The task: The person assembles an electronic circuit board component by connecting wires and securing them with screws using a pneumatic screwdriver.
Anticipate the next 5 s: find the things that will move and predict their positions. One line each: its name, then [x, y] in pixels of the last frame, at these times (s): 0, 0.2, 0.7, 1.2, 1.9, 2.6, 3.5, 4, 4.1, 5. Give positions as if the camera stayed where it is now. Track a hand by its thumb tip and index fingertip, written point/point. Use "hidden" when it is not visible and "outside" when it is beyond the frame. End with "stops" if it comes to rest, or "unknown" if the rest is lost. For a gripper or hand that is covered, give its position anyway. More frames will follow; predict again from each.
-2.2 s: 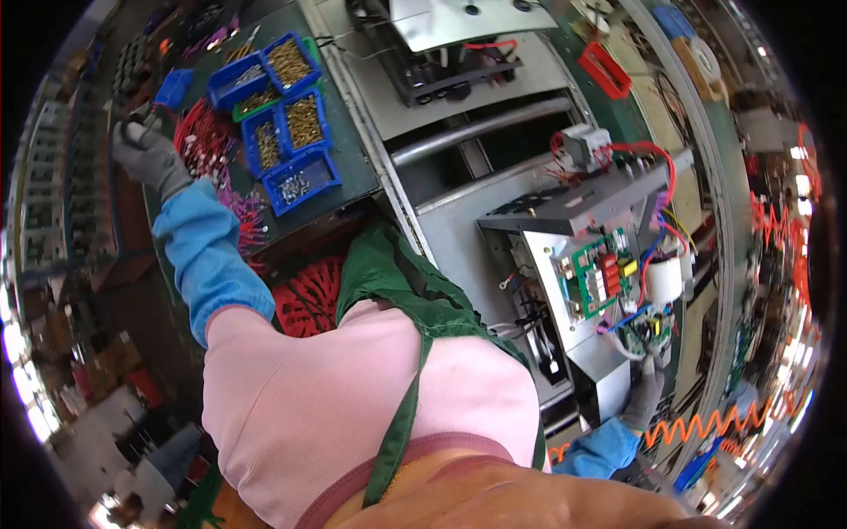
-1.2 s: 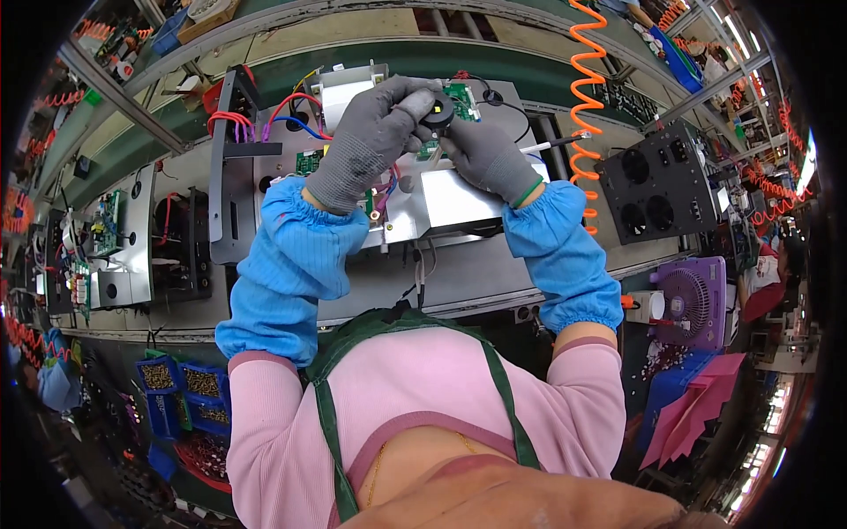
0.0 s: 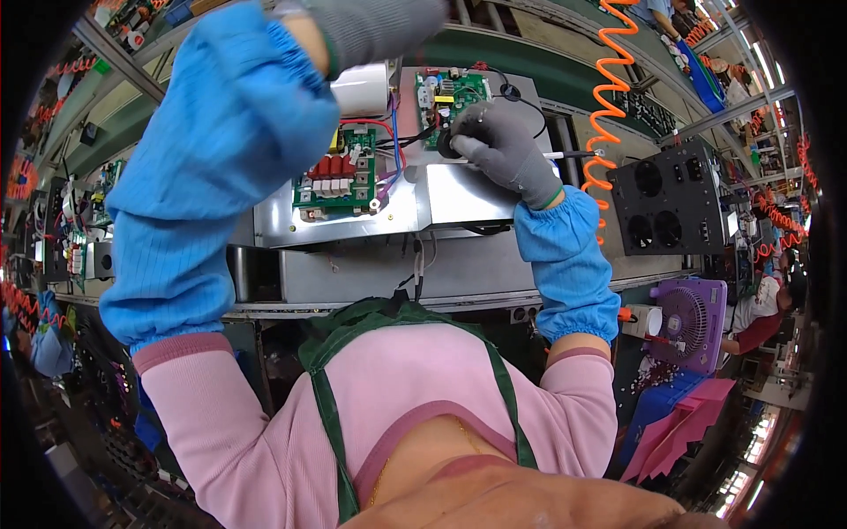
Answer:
white-sleeved cable: [553, 156] [555, 156] [552, 157] [550, 158] [512, 117] stops
red-handled brush: hidden hidden hidden hidden hidden [650, 343] [654, 341] [639, 351] [637, 351] [677, 336]
left hand: [394, 56]/[403, 60] [484, 40]/[498, 30] [453, 154]/[460, 118] [456, 133]/[448, 121] [222, 168]/[207, 119] [232, 200]/[238, 139] [242, 137]/[234, 101] [219, 136]/[204, 111] [213, 141]/[197, 118] [201, 191]/[191, 172]
right hand: [462, 139]/[458, 131] [461, 140]/[456, 129] [444, 147]/[455, 116] [455, 155]/[466, 141] [519, 193]/[533, 176] [637, 326]/[647, 331] [657, 330]/[649, 330] [647, 352]/[643, 343] [643, 355]/[640, 346] [669, 356]/[666, 353]

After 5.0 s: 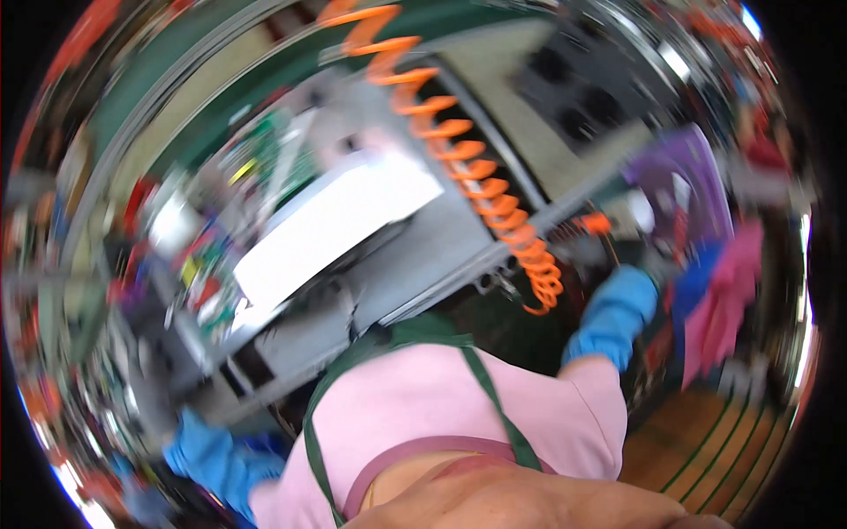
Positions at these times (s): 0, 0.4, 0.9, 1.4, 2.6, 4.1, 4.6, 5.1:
red-handled brush: [680, 225] [738, 49] [88, 221] [130, 216] [139, 207] [141, 215] [120, 231] hidden
black wired module with metal base: [148, 299] [148, 299] [167, 329] [163, 331] [163, 331] [162, 332] [165, 331] [170, 314]
left hand: [151, 353]/[141, 340] [131, 303]/[112, 279] [149, 327]/[144, 312] [146, 335]/[145, 318] [146, 335]/[144, 318] [143, 332]/[143, 314] [146, 333]/[144, 312] [142, 327]/[141, 313]
right hand: [680, 251]/[676, 250] [773, 155]/[741, 119] [70, 225]/[90, 207] [128, 261]/[145, 252] [144, 251]/[159, 233] [137, 255]/[151, 239] [118, 254]/[134, 242] unknown

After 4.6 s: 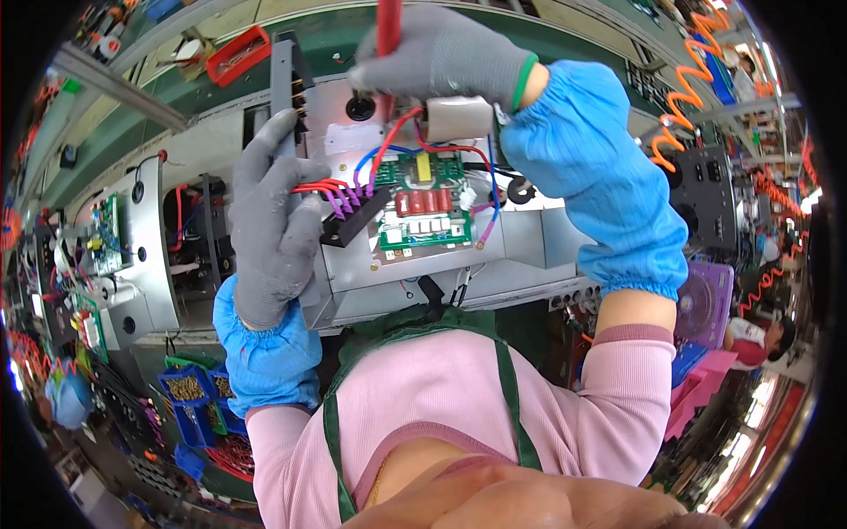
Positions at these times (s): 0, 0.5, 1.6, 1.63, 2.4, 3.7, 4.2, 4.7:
red-handled brush: [388, 46] hidden [657, 323] [657, 321] [708, 306] [579, 121] [584, 107] [596, 121]
black wired module with metal base: [356, 218] [326, 197] hidden hidden hidden [376, 88] stops
left hand: [310, 205]/[318, 173] [279, 192]/[280, 171] [210, 195]/[212, 174] [217, 198]/[222, 178] [291, 190]/[288, 163] [343, 99]/[327, 85] [337, 104]/[329, 89] [336, 104]/[332, 86]
right hand: [362, 68]/[384, 75] [791, 298]/[796, 260] [662, 327]/[657, 322] [662, 324]/[658, 319] [698, 325]/[699, 315] [605, 110]/[550, 82] [591, 92]/[539, 74] [598, 104]/[542, 85]

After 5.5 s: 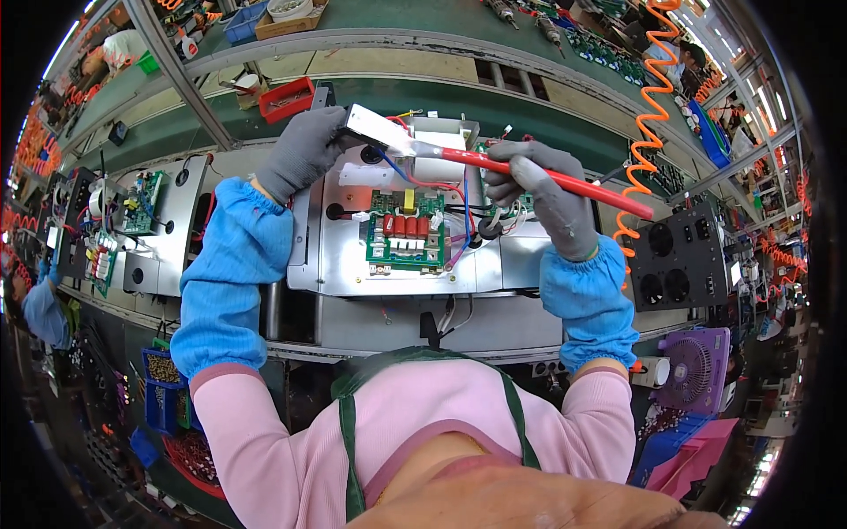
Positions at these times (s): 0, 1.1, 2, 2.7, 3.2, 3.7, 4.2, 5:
red-handled brush: [523, 172] [548, 149] [535, 153] [543, 174] [561, 196] [552, 212] [570, 211] [690, 398]
black wired module with metal base: [376, 130] [373, 126] [373, 129] [371, 128] [370, 126] [368, 161] [348, 190] hidden
left hand: [355, 139]/[357, 125] [348, 139]/[352, 122] [348, 138]/[349, 127] [349, 139]/[350, 125] [348, 139]/[353, 122] [345, 155]/[353, 128] [283, 154]/[284, 129] [271, 190]/[268, 164]
right hand: [523, 158]/[494, 151] [567, 165]/[546, 144] [540, 138]/[511, 138] [555, 157]/[525, 150] [583, 204]/[562, 176] [553, 245]/[561, 235] [624, 257]/[600, 226] [691, 390]/[700, 383]

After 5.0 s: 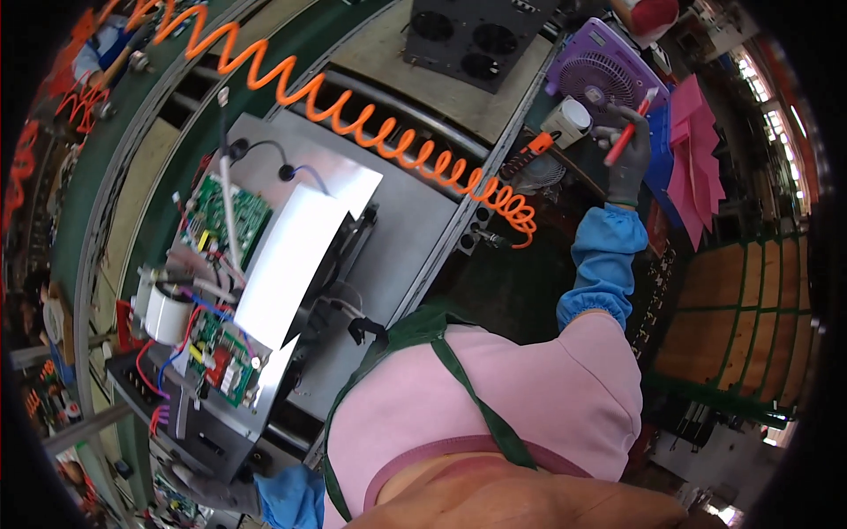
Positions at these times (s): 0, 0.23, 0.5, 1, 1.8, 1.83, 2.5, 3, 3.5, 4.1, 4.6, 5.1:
small rectangular metal plate: hidden hidden hidden hidden hidden hidden hidden outside [177, 475] [159, 477] [160, 362] [181, 356]
left hand: [170, 455]/[155, 442] [158, 399]/[141, 385] [154, 330]/[137, 317] [174, 442]/[158, 441] [347, 507]/[344, 505] [353, 514]/[350, 512] [394, 507]/[402, 507] outside [182, 475]/[174, 463] [164, 481]/[143, 485] [197, 457]/[153, 446] [209, 457]/[156, 442]
right hand: [620, 124]/[622, 107] [623, 125]/[618, 119] [599, 123]/[601, 121] [574, 111]/[571, 106] [239, 291]/[240, 276] [239, 286]/[242, 270] [244, 234]/[254, 218] [239, 252]/[239, 232] [201, 456]/[178, 474] [166, 468]/[156, 455] [157, 354]/[151, 334] [184, 338]/[176, 330]

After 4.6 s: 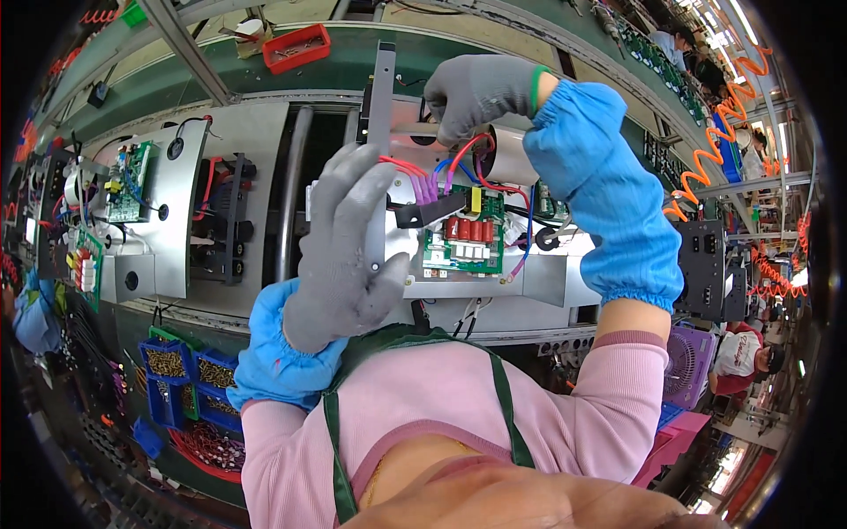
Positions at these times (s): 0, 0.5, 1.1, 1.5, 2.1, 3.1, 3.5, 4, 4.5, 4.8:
small rectangular metal plate: [421, 138] [401, 153] [396, 162] hidden hidden hidden hidden hidden hidden hidden
left hand: [393, 253]/[390, 172] [373, 262]/[371, 169] [372, 265]/[370, 173] [382, 250]/[368, 172] [255, 368]/[255, 368] [226, 396]/[217, 393] [226, 363]/[219, 361] [220, 358]/[216, 356] [222, 355]/[216, 356] [206, 369]/[202, 370]
right hand: [450, 140]/[453, 122] [437, 158]/[431, 142] [419, 159]/[421, 157] [418, 127]/[420, 121] [409, 266]/[370, 264] [418, 258]/[386, 254] [413, 264]/[384, 260] [408, 270]/[377, 265] [403, 275]/[373, 270] [422, 291]/[385, 281]

